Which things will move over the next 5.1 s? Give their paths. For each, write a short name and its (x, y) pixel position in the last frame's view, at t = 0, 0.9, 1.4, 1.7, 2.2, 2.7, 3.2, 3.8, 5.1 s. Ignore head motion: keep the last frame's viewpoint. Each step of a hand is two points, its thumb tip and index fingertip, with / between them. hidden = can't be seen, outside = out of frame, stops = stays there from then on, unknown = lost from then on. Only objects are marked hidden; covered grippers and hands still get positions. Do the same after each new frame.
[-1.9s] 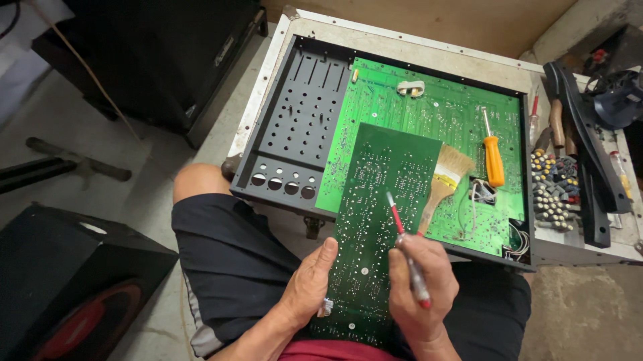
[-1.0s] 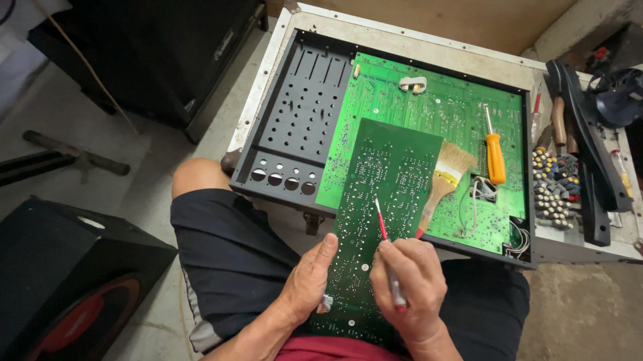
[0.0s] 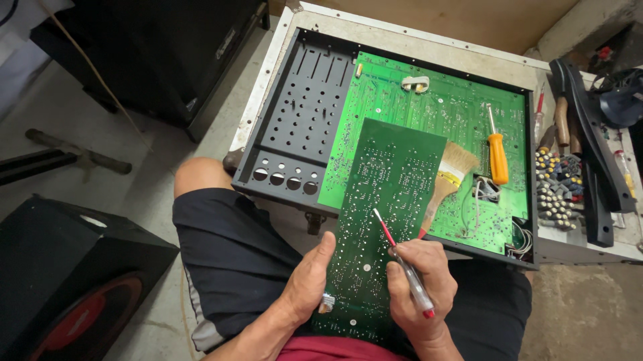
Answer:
red screwdriver with clear handle: (403, 264) (392, 261) (390, 261) (406, 254) (397, 259) (398, 257) (407, 255) (400, 266) (400, 261)
right hand: (392, 261)/(402, 247) (382, 258)/(385, 240) (377, 256)/(382, 241) (390, 253)/(401, 238) (390, 258)/(394, 237) (391, 257)/(395, 235) (397, 255)/(403, 236) (388, 254)/(395, 244) (390, 261)/(400, 238)

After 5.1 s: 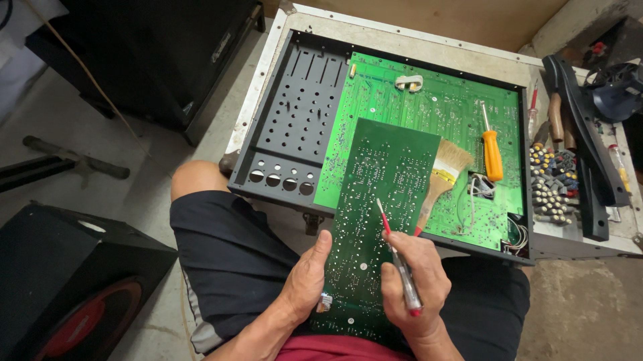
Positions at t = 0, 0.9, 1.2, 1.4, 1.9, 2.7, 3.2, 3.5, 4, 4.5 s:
right hand: (388, 260)/(397, 237) (385, 256)/(397, 238) (384, 252)/(394, 237) (380, 254)/(391, 238) (388, 250)/(400, 234) (382, 250)/(397, 233) (386, 259)/(397, 249) (380, 259)/(390, 247) (381, 260)/(393, 246) (389, 263)/(395, 250)

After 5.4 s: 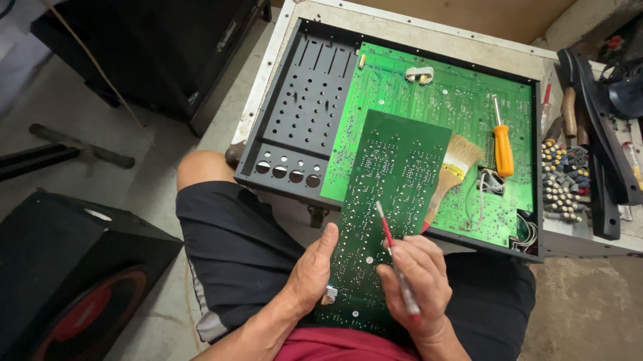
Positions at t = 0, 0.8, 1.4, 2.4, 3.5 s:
long dark green circuit board: (380, 223) (380, 222) (381, 223) (386, 228) (385, 246)
red screwdriver with clear handle: (396, 260) (383, 264) (407, 262) (423, 252) (421, 268)
left hand: (328, 224)/(363, 236) (328, 225)/(361, 241) (331, 225)/(364, 237) (339, 232)/(372, 245) (342, 260)/(383, 262)
right hand: (379, 262)/(396, 249) (370, 257)/(380, 249) (392, 259)/(408, 246) (401, 236)/(409, 224) (398, 251)/(403, 240)

